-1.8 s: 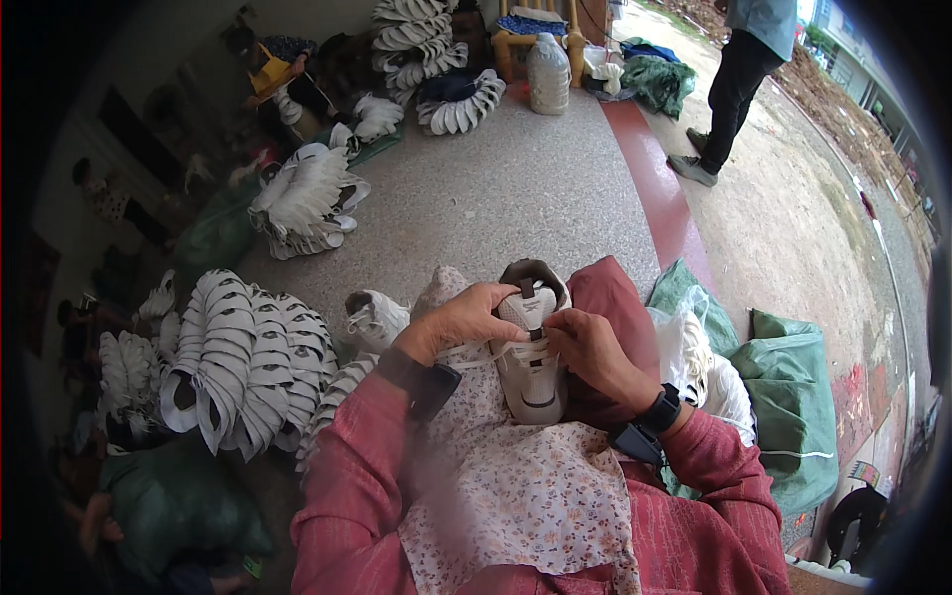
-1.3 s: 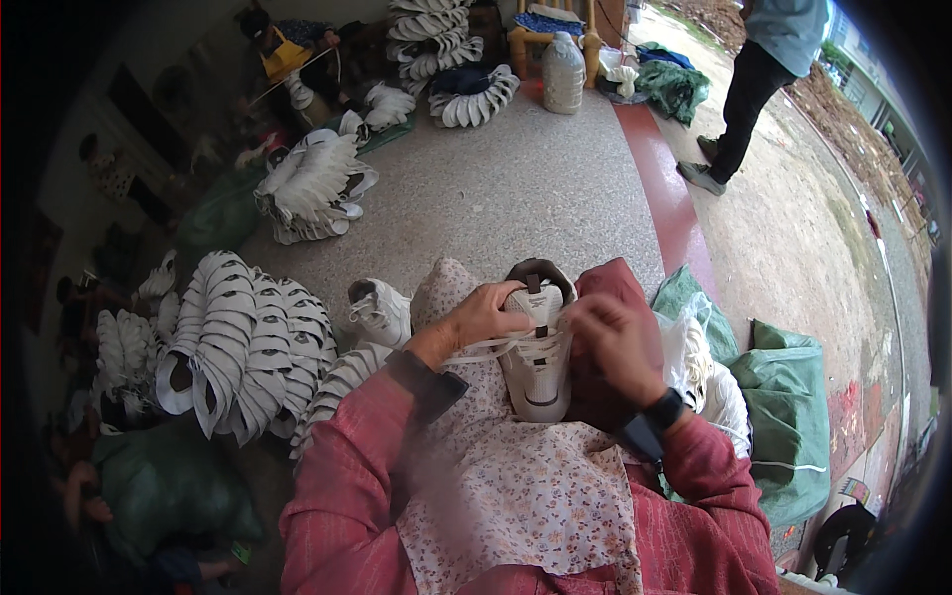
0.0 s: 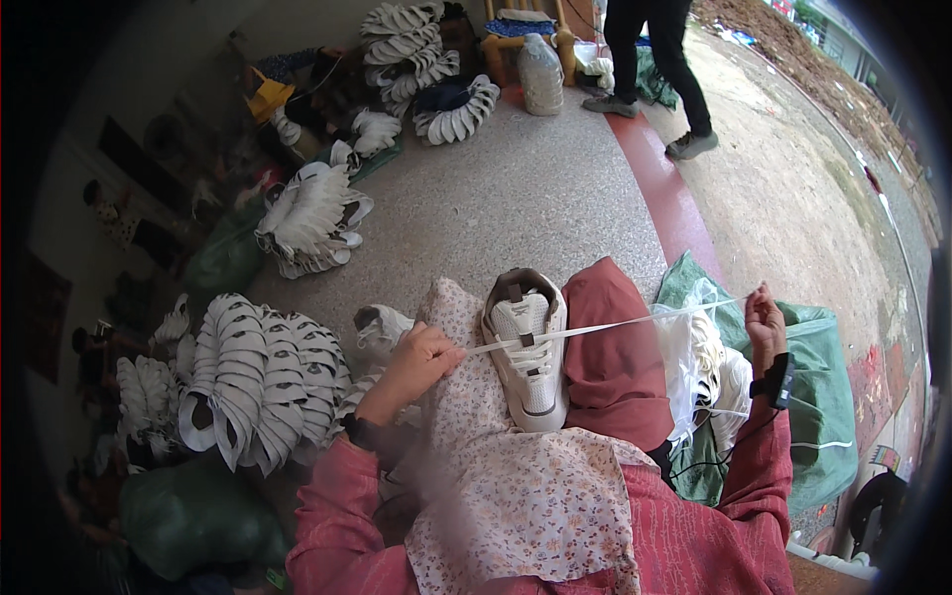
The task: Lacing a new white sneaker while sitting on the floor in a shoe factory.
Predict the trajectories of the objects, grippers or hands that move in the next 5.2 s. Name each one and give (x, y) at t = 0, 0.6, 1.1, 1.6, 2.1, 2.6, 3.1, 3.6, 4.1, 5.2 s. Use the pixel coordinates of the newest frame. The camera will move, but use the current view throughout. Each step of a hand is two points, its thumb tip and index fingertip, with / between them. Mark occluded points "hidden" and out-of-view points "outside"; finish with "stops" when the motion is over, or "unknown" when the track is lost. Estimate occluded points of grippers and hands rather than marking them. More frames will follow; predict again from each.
left hand: (460, 354)/(444, 364) (538, 324)/(540, 318) (545, 337)/(546, 329) (546, 339)/(546, 328) (403, 239)/(397, 241) (362, 293)/(353, 277) (532, 322)/(535, 313) (543, 318)/(532, 307) (541, 324)/(526, 326) (503, 317)/(485, 325)
right hand: (760, 291)/(760, 283) (568, 339)/(563, 335) (565, 342)/(562, 341) (562, 336)/(556, 315) (561, 331)/(555, 313) (561, 339)/(560, 324) (555, 353)/(559, 347) (555, 329)/(562, 337) (563, 329)/(568, 330) (538, 340)/(536, 346)

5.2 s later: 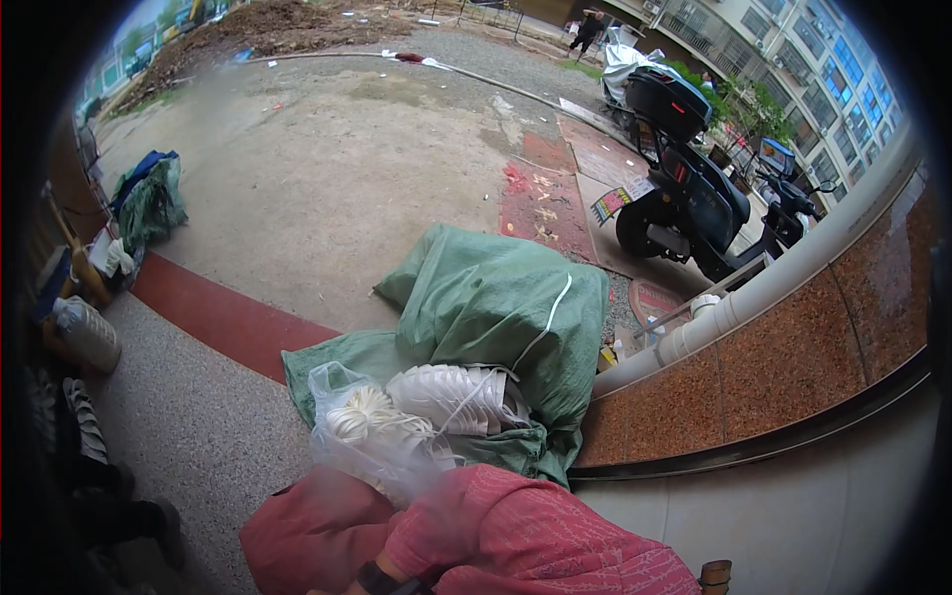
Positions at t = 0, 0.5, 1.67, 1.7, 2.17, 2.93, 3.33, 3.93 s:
right hand: outside outside outside outside outside outside (258, 567)/(267, 570) (333, 468)/(348, 462)

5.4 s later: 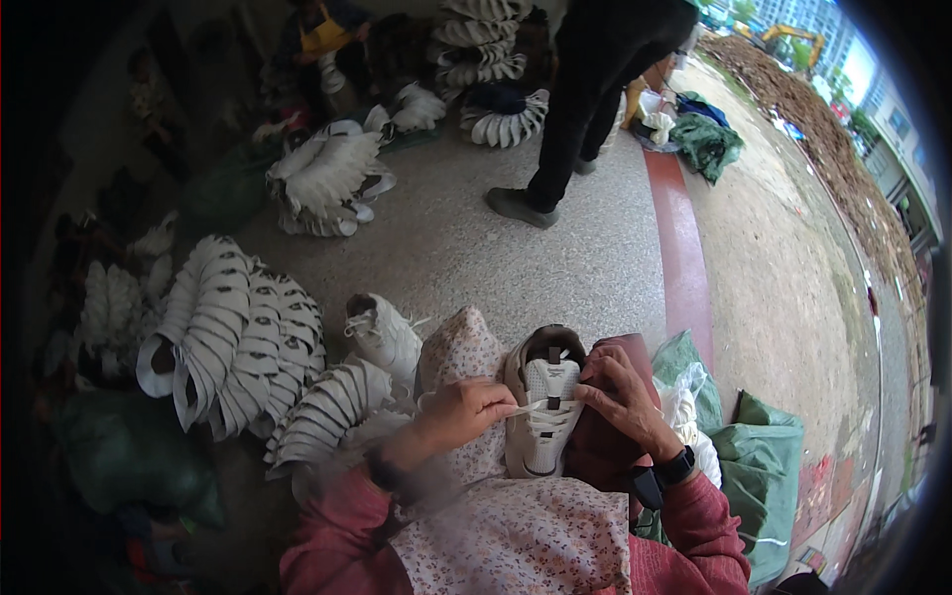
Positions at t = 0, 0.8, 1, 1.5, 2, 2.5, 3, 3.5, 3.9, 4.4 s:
white shoelace: (541, 408) (545, 406) (543, 407) (543, 403) (550, 399) (557, 392) (543, 406) (543, 407) (551, 395) (553, 391)
left hand: (511, 409)/(510, 403) (514, 407)/(507, 404) (512, 409)/(506, 408) (516, 402)/(510, 401) (517, 396)/(516, 382) (511, 403)/(522, 383) (513, 402)/(520, 385) (522, 392)/(520, 379) (523, 399)/(529, 388) (529, 420)/(524, 407)
right hand: (581, 392)/(588, 378) (584, 381)/(591, 377) (585, 381)/(592, 378) (584, 380)/(589, 373) (614, 338)/(616, 303) (599, 264)/(588, 257) (540, 397)/(533, 390) (544, 392)/(534, 385) (606, 325)/(603, 325) (641, 290)/(637, 294)

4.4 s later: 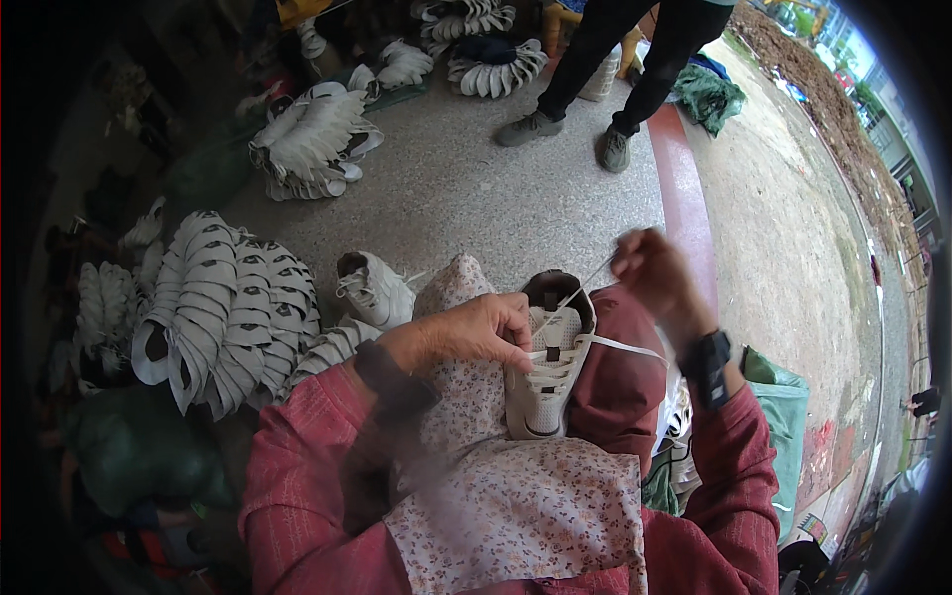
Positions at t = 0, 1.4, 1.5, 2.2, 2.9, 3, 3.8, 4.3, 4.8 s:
white shoelace: (555, 342) (567, 335) (570, 336) (554, 341) (554, 347) (555, 350) (554, 355) (586, 364) (573, 353)
left hand: (528, 374)/(523, 359) (545, 336)/(539, 323) (546, 337)/(540, 324) (562, 295)/(558, 294) (568, 339)/(577, 295) (560, 350)/(576, 306) (558, 344)/(576, 305) (587, 300)/(584, 294) (549, 322)/(543, 305)
right hand: (648, 233)/(644, 237) (604, 253)/(605, 250) (599, 272)/(603, 268) (583, 324)/(586, 301) (584, 328)/(592, 290) (587, 340)/(594, 300) (573, 376)/(566, 378) (671, 353)/(649, 360) (666, 366)/(650, 360)

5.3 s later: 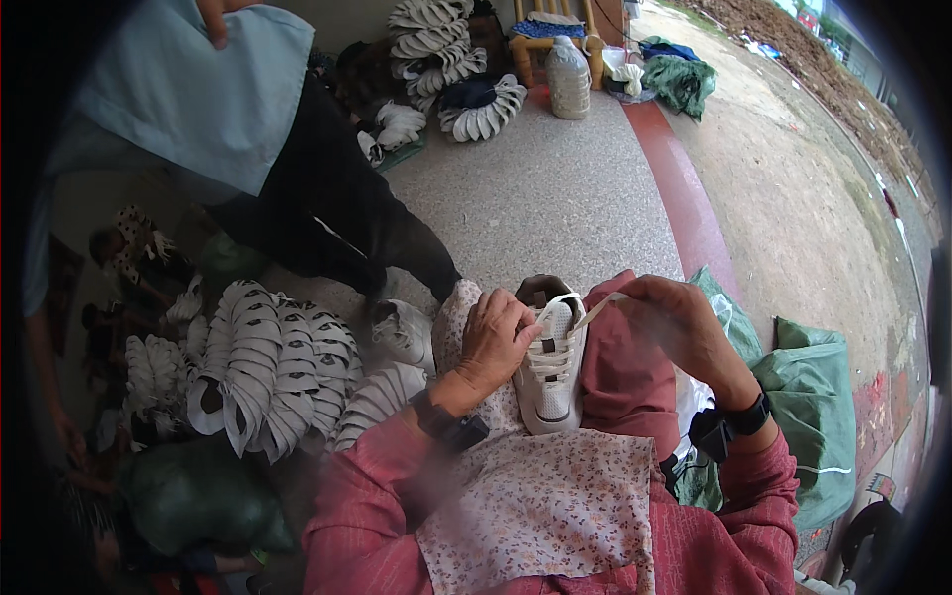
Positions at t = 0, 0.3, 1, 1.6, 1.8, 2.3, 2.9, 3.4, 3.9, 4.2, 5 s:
left hand: (537, 330)/(529, 315) (540, 341)/(537, 328) (566, 336)/(577, 344) (368, 295)/(394, 287) (361, 321)/(386, 317) (355, 328)/(376, 323) (413, 333)/(413, 333) (565, 319)/(569, 313) (567, 330)/(571, 320) (565, 335)/(570, 324) (573, 337)/(575, 326)
right hand: (626, 306)/(617, 305) (598, 306)/(594, 311) (581, 331)/(575, 335) (695, 273)/(679, 285) (710, 292)/(691, 292) (721, 285)/(703, 280) (694, 286)/(682, 285) (600, 332)/(597, 329) (595, 337)/(591, 338) (595, 339)/(591, 340) (598, 335)/(593, 322)

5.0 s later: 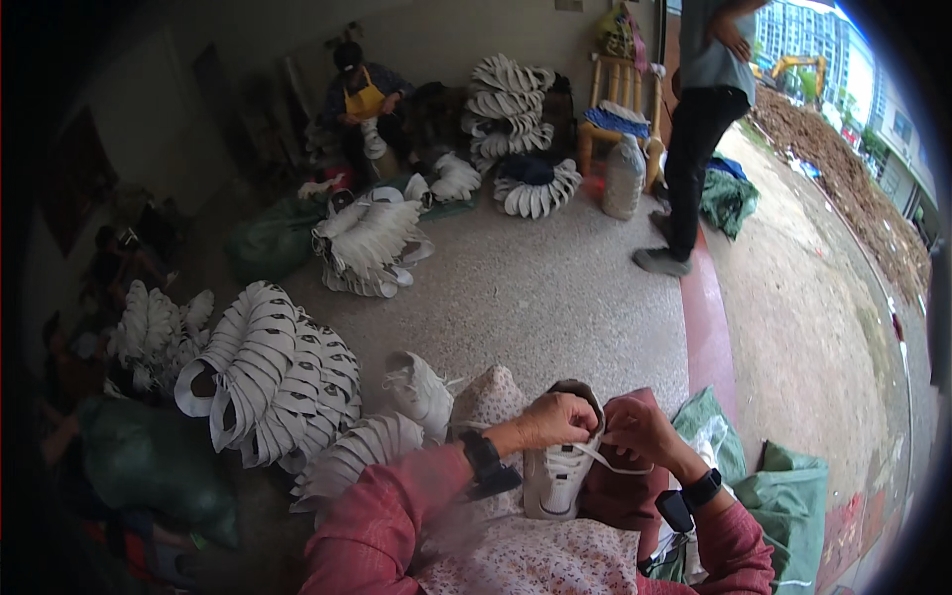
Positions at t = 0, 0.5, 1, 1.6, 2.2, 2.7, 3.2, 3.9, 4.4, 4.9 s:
white sneaker with brown lining: (561, 458) (578, 461) (567, 445) (554, 447) (569, 449) (593, 450) (565, 445) stops
white shoelace: (576, 449) (594, 444) (569, 427) (568, 425) (579, 433) (629, 417) (560, 433) stops
left hand: (586, 437)/(589, 427) (599, 424)/(596, 421) (550, 390)/(539, 385) (550, 443)/(545, 398) (563, 444)/(567, 421) (604, 441)/(594, 435) (389, 421)/(399, 410) (574, 420)/(583, 407) (541, 392)/(537, 381) (505, 387)/(499, 383)
right hand: (609, 440)/(607, 427) (618, 426)/(610, 410) (612, 420)/(601, 408) (650, 401)/(636, 384) (628, 438)/(625, 429) (621, 427)/(620, 420) (627, 423)/(619, 410) (623, 429)/(622, 414) (616, 427)/(615, 415) (616, 434)/(615, 414)

